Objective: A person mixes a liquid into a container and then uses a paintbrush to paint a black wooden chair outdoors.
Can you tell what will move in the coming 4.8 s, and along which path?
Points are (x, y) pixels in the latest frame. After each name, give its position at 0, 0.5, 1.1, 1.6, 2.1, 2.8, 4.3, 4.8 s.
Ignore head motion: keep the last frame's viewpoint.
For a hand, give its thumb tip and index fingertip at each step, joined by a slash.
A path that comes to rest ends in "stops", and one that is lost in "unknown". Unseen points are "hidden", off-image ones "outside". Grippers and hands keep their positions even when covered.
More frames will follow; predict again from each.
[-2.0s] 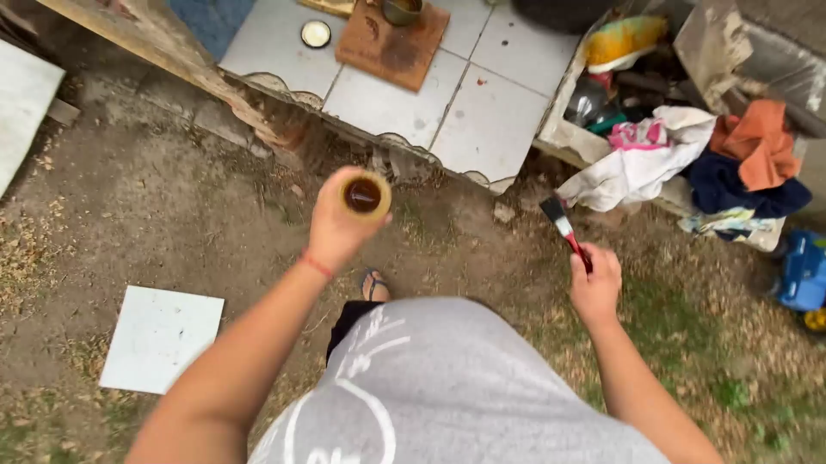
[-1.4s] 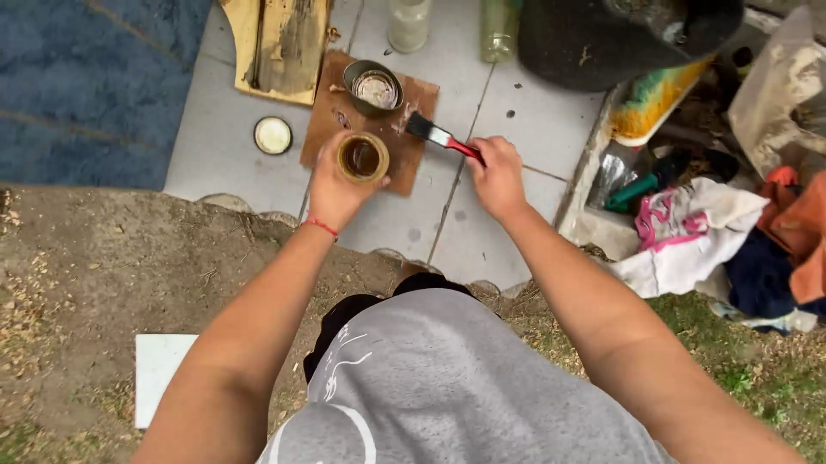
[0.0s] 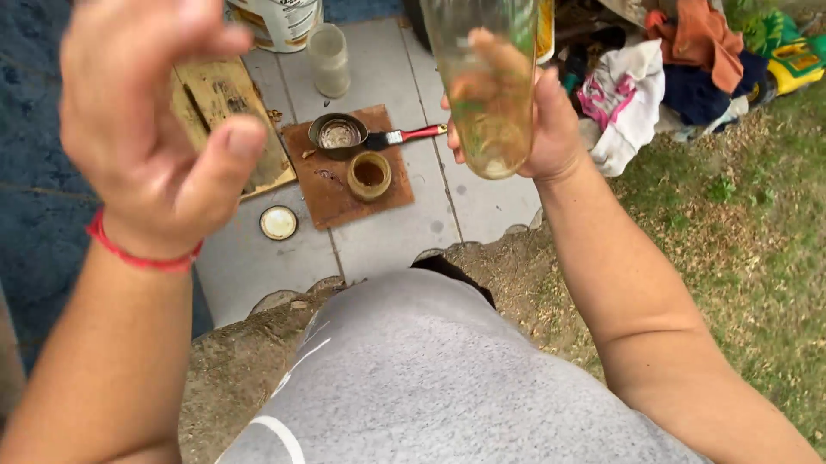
clear plastic bottle with green label: (488, 77) (435, 143) (448, 88) (462, 126) (462, 129) (459, 137) (380, 140) (376, 147)
white bottle cap: hidden (356, 98) (374, 76) (400, 131) (350, 144) (309, 286) (314, 281) (318, 275)
left hand: (246, 128)/(225, 43) (451, 117)/(471, 62) (368, 85)/(356, 43) (398, 161)/(407, 117) (344, 118)/(354, 163) (306, 270)/(303, 306) (325, 290)/(308, 274) (330, 284)/(319, 274)
right hand: (548, 73)/(474, 38) (519, 106)/(455, 107) (529, 70)/(510, 72) (531, 96)/(515, 100) (537, 100)/(529, 91) (523, 100)/(509, 97) (393, 115)/(387, 106) (392, 122)/(383, 117)

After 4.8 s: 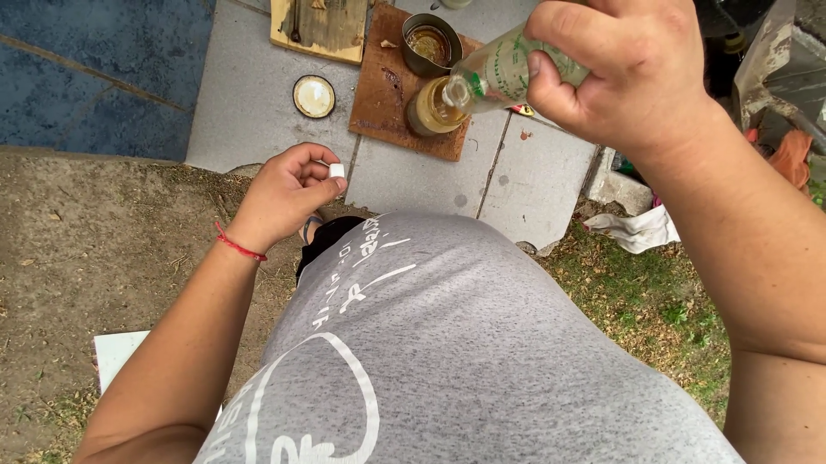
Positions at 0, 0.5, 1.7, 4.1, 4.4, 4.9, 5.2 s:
clear plastic bottle with green label: (516, 67) (516, 70) (583, 83) hidden (593, 109) (605, 128) (631, 145)
white bottle cap: (337, 170) (337, 170) (417, 111) (383, 78) (412, 94) (481, 106) (476, 114)
left hand: (343, 186)/(338, 169) (343, 185)/(338, 168) (423, 132)/(415, 100) (380, 74)/(417, 53) (419, 117)/(417, 63) (480, 130)/(488, 92) (480, 114)/(483, 100)
right hand: (544, 53)/(541, 39) (547, 55)/(545, 39) (695, 65)/(687, 57) unknown

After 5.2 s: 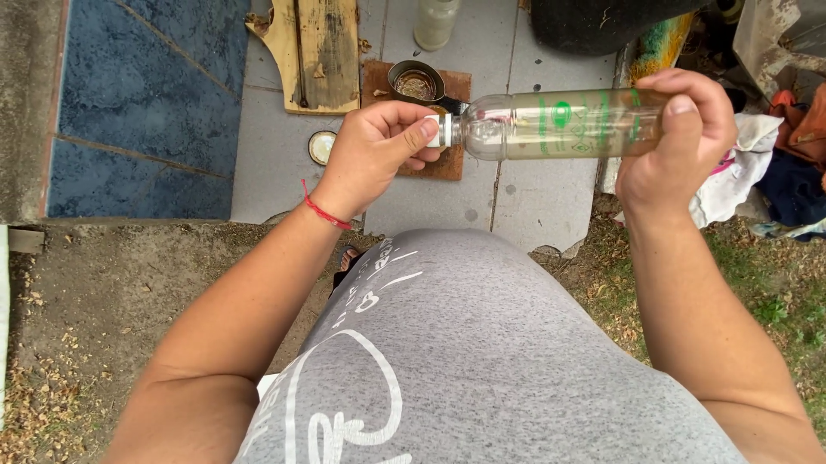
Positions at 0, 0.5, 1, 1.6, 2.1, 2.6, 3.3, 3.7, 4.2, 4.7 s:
clear plastic bottle with green label: (555, 125) (554, 120) (548, 211) (556, 93) (502, 43) stops
white bottle cap: (435, 130) (448, 95) (459, 310) (528, 19) hidden hidden hidden hidden hidden hidden
thin dark stirring stick: (299, 54) (299, 54) (299, 54) (299, 54) (299, 54) (299, 34) (460, 69) (468, 119) (445, 121) (444, 118)
left hand: (436, 129)/(440, 118) (407, 140)/(406, 101) (532, 314)/(551, 307) (405, 53)/(407, 7) (339, 106)/(335, 85) (309, 84)/(303, 93) (461, 122)/(469, 119) (433, 181)/(410, 119) (450, 167)/(427, 121) (450, 166)/(429, 124)
right hand: (676, 102)/(658, 93) (666, 122)/(651, 113) (549, 171)/(515, 185) (591, 119)/(558, 125) (535, 57)/(541, 58) (564, 163)/(558, 150) (500, 125)/(479, 100) (496, 111)/(487, 133) (438, 127)/(434, 138) (442, 121)/(435, 135)

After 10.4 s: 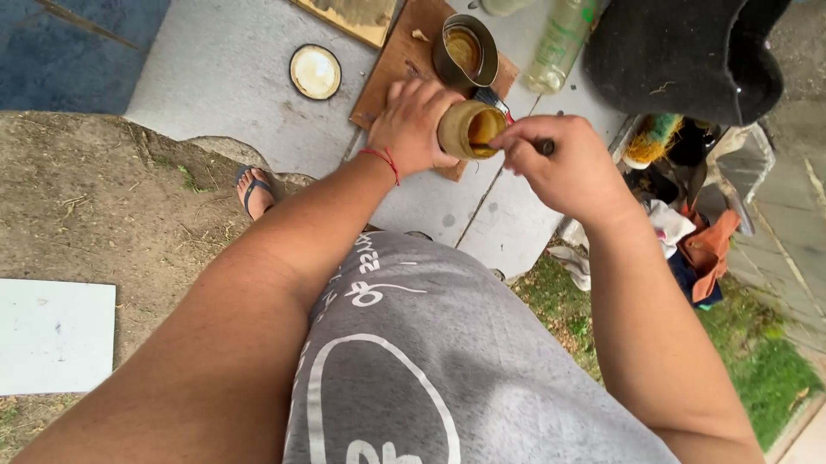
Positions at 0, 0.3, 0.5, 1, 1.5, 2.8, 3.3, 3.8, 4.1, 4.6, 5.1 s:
thin dark stirring stick: (506, 147) (509, 125) (512, 143) (541, 138) (530, 137) (549, 113) (525, 139) (517, 124) (512, 122) stops
right hand: (515, 136)/(493, 141) (519, 122)/(501, 122) (531, 134)/(510, 147) (510, 132)/(495, 136) (510, 132)/(490, 145) (583, 109)/(548, 118) (548, 144)/(525, 150) (533, 118)/(508, 139) (528, 123)/(502, 135) (517, 126)/(494, 136) (512, 121)/(490, 134)

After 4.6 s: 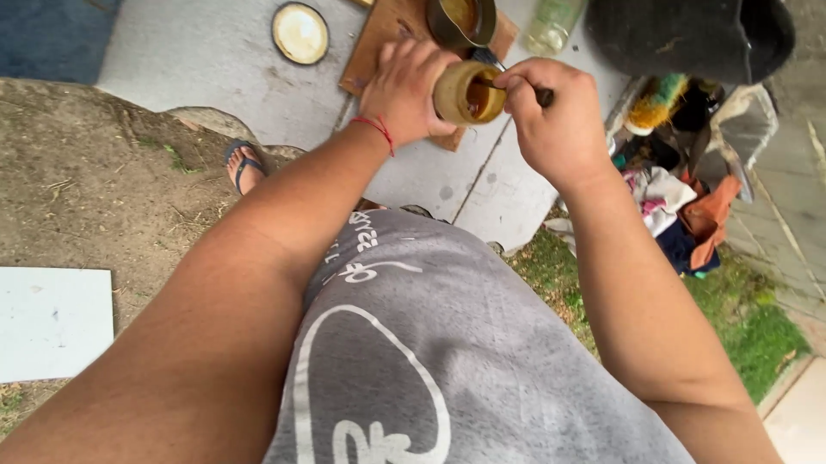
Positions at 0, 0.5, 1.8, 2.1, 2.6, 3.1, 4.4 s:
thin dark stirring stick: (508, 86) (508, 86) (522, 111) (537, 91) (505, 81) (507, 85) (526, 81)
right hand: (519, 89)/(494, 101) (514, 83)/(490, 99) (515, 96)/(488, 109) (515, 91)/(487, 101) (522, 86)/(491, 98) (516, 82)/(492, 93) (548, 62)/(520, 78)

